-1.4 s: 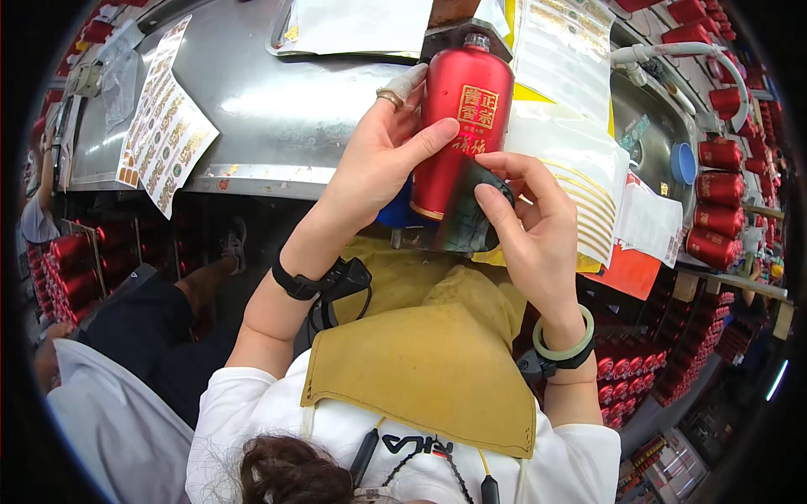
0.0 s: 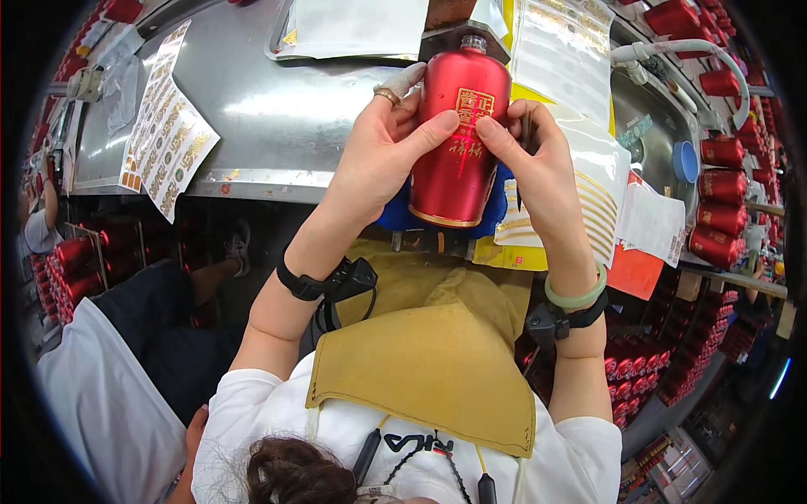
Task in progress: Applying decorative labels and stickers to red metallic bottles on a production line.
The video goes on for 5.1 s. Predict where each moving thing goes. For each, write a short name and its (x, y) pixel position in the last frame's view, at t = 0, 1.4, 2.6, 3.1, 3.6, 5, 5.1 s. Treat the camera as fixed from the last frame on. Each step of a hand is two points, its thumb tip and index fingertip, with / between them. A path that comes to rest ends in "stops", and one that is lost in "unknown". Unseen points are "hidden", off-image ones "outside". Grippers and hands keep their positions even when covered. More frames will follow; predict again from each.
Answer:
red bottle with square gold label: (459, 136) (460, 135) (455, 129) (455, 129) (462, 133) (724, 142) (715, 128)
dark squeegee scraper: (523, 130) (526, 128) (461, 195) (407, 141) hidden hidden hidden
left hand: (457, 117)/(430, 72) (465, 129)/(434, 75) (386, 83)/(387, 71) (330, 84)/(356, 72) (396, 96)/(417, 91) (280, 44)/(269, 11) (253, 53)/(241, 25)
right hand: (479, 122)/(500, 118) (479, 122)/(500, 118) (492, 196)/(470, 184) (436, 147)/(437, 135) (538, 49)/(538, 33) (739, 132)/(739, 136) (729, 116)/(730, 119)

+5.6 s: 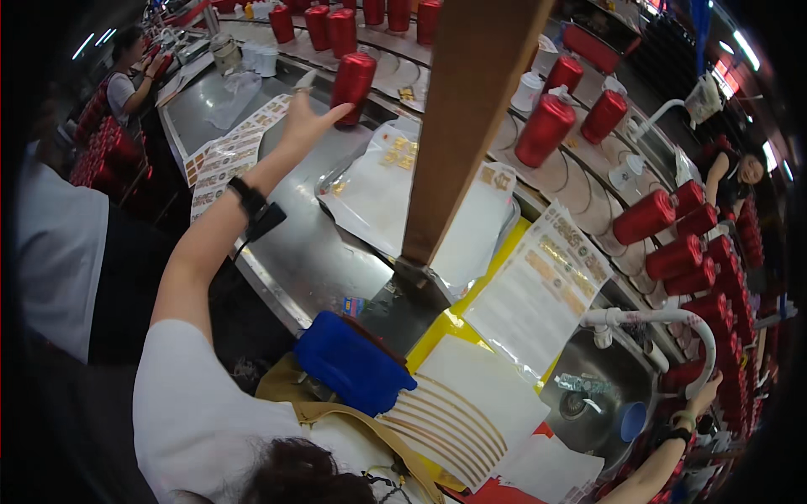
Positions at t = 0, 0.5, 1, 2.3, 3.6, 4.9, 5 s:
red metallic bottle: (352, 87) (360, 88) (287, 164) (303, 251) (303, 251) (381, 340) (384, 336)
red metallic bottle: hidden hidden hidden (462, 76) (282, 162) (277, 174) (277, 174)
red metallic bottle: hidden hidden hidden (669, 258) (332, 121) stops
left hand: (347, 109)/(315, 72) (376, 96)/(349, 78) (309, 198)/(304, 148) (484, 80)/(463, 53) (305, 176)/(282, 143) (392, 313)/(402, 305) (394, 306)/(406, 294)
right hand: (707, 374)/(717, 369) (714, 446)/(731, 436) (653, 204)/(651, 177) (675, 251)/(689, 230) (464, 134)/(447, 108) (404, 344)/(433, 319) (407, 339)/(436, 315)

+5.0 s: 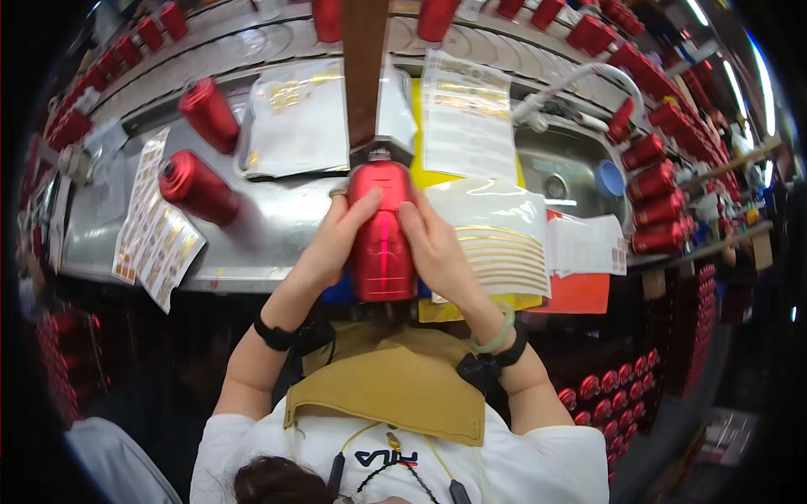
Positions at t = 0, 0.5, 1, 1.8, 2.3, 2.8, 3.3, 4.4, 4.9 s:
gold character decal: hidden hidden hidden hidden hidden hidden (423, 129) (405, 208) (404, 205)
left hand: (374, 191)/(370, 187) (356, 198)/(340, 167) (353, 114)/(326, 103) (357, 145)/(334, 118) (332, 190)/(299, 140) (359, 224)/(337, 183) (388, 234)/(362, 180) (353, 174)/(380, 176) (356, 190)/(368, 173)
right hand: (405, 204)/(407, 178) (416, 197)/(420, 186) (427, 107)/(412, 92) (375, 128)/(349, 110) (363, 122)/(350, 117) (373, 107)/(374, 103) (452, 134)/(429, 116) (425, 199)/(431, 190) (419, 208)/(422, 205)

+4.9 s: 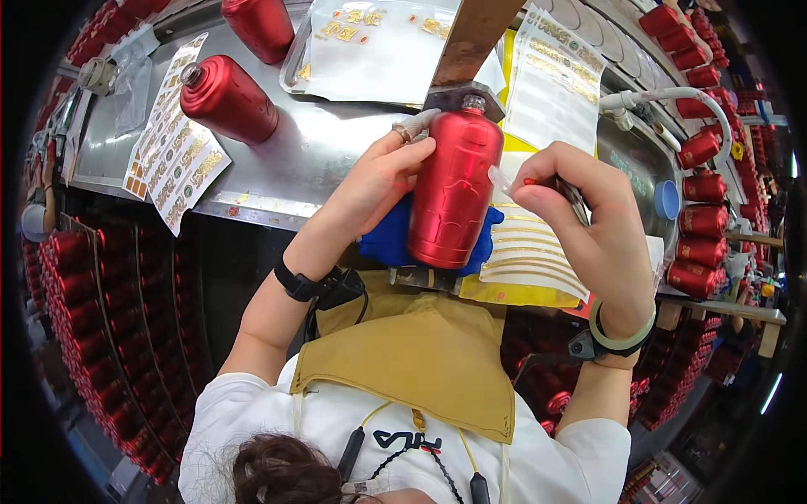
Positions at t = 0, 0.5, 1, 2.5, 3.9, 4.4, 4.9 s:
red metallic bottle: (454, 186) (457, 187) (457, 186) (566, 12) (694, 119) stops
red metallic bottle: hidden hidden hidden hidden (417, 222) (445, 182) (452, 184)
gold character decal: (502, 181) (503, 198) (498, 198) (654, 255) hidden (585, 172) (531, 210)
left hand: (432, 138)/(445, 119) (443, 146)/(451, 113) (442, 145)/(450, 110) (607, 35)/(603, 5) (426, 144)/(460, 153) (446, 120)/(470, 139) (453, 141)/(448, 120)
right hand: (520, 192)/(522, 187) (525, 196)/(528, 191) (522, 194)/(525, 189) (663, 261)/(663, 264) (616, 151)/(619, 152) (609, 164)/(611, 163) (555, 193)/(560, 183)

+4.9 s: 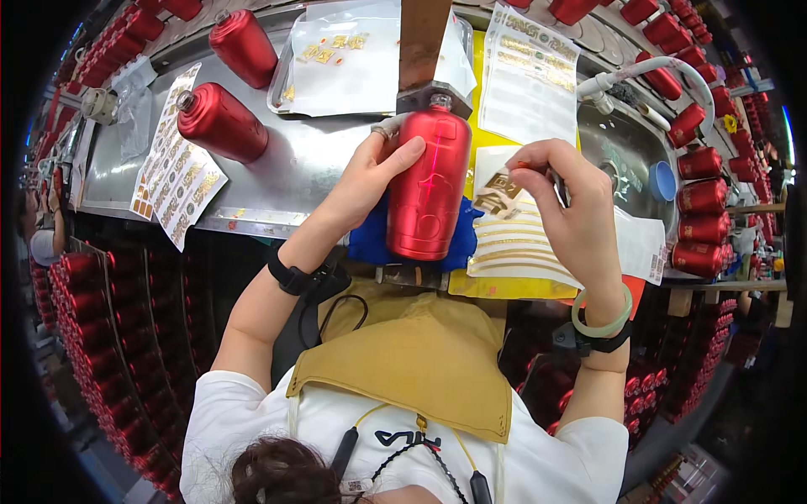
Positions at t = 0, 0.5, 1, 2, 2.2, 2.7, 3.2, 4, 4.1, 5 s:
dark squeegee scraper: hidden (488, 143) (490, 142) (489, 143) (489, 143) (512, 136) (489, 183) (490, 163) (490, 162) (490, 140)
gold character decal: (499, 193) (440, 168) (438, 170) (435, 170) (435, 169) (438, 172) (435, 177) stops
left hand: (421, 139)/(421, 123) (438, 187)/(405, 124) (445, 199)/(404, 122) (443, 195)/(404, 125) (442, 195)/(404, 125) (438, 183)/(401, 122) (426, 150)/(404, 114) (432, 126)/(422, 111) (433, 125)/(423, 111) (441, 126)/(423, 113)
right hand: (522, 173)/(525, 162) (454, 144)/(457, 133) (448, 140)/(449, 126) (449, 142)/(450, 126) (447, 140)/(451, 125) (473, 120)/(473, 115) (445, 159)/(463, 127) (449, 135)/(451, 127) (447, 137)/(451, 126) (489, 125)/(476, 109)

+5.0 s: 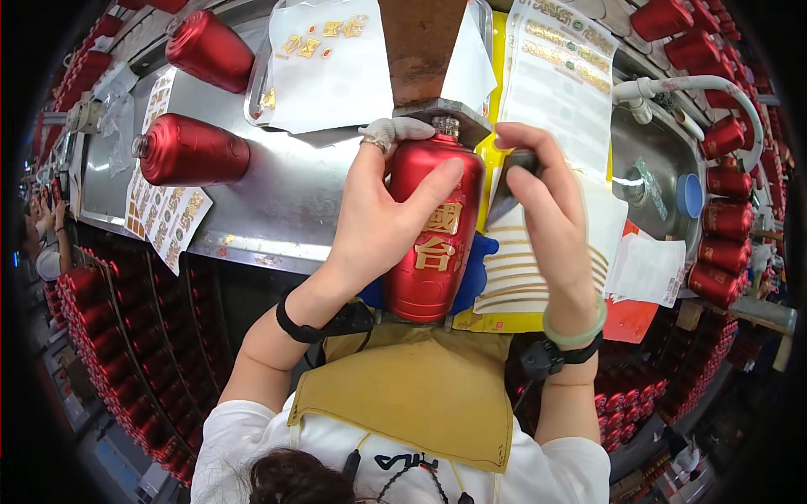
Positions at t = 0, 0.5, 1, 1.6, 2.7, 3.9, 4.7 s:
dark squeegee scraper: (511, 180) (455, 160) (505, 202) (503, 205) (502, 225) (417, 287) (500, 199)
gold character decal: (441, 227) (439, 222) (439, 221) (440, 214) (437, 210) (436, 206) (415, 209)
left hand: (448, 161)/(427, 136) (368, 122)/(431, 131) (427, 188)/(407, 131) (447, 249)/(396, 147) (429, 236)/(398, 151) (379, 194)/(407, 164) (408, 303)/(422, 229)
right hand: (511, 162)/(496, 135) (486, 139)/(454, 121) (446, 203)/(473, 151) (437, 211)/(474, 147) (446, 247)/(479, 157) (450, 306)/(433, 294) (504, 209)/(533, 195)

